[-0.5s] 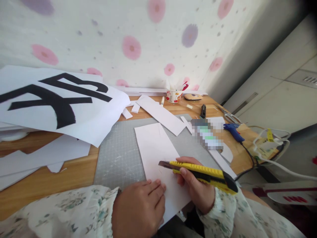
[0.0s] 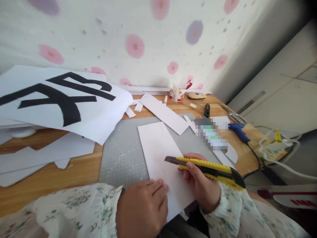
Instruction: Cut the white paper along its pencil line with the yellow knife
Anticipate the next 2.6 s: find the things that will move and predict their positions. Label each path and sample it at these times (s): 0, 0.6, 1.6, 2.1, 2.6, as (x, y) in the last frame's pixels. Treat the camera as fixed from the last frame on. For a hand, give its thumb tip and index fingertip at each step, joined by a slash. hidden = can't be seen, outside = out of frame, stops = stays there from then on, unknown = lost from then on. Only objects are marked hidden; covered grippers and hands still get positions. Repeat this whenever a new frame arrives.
left hand: (167, 203)/(168, 198) (167, 205)/(167, 200) (161, 207)/(165, 203) (161, 208)/(165, 204) (172, 219)/(173, 206)

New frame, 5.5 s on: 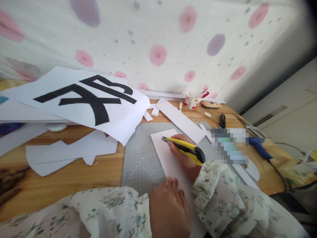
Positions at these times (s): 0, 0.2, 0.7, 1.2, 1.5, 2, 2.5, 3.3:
yellow utility knife: (184, 147) (184, 149) (184, 153) (186, 158) (186, 161) (189, 168) (193, 175) (200, 188)
right hand: (170, 142)/(170, 141) (169, 144)/(170, 143) (170, 148)/(171, 145) (170, 152)/(172, 149) (172, 155)/(173, 151) (174, 160)/(175, 156) (177, 165)/(177, 160) (181, 175)/(180, 169)

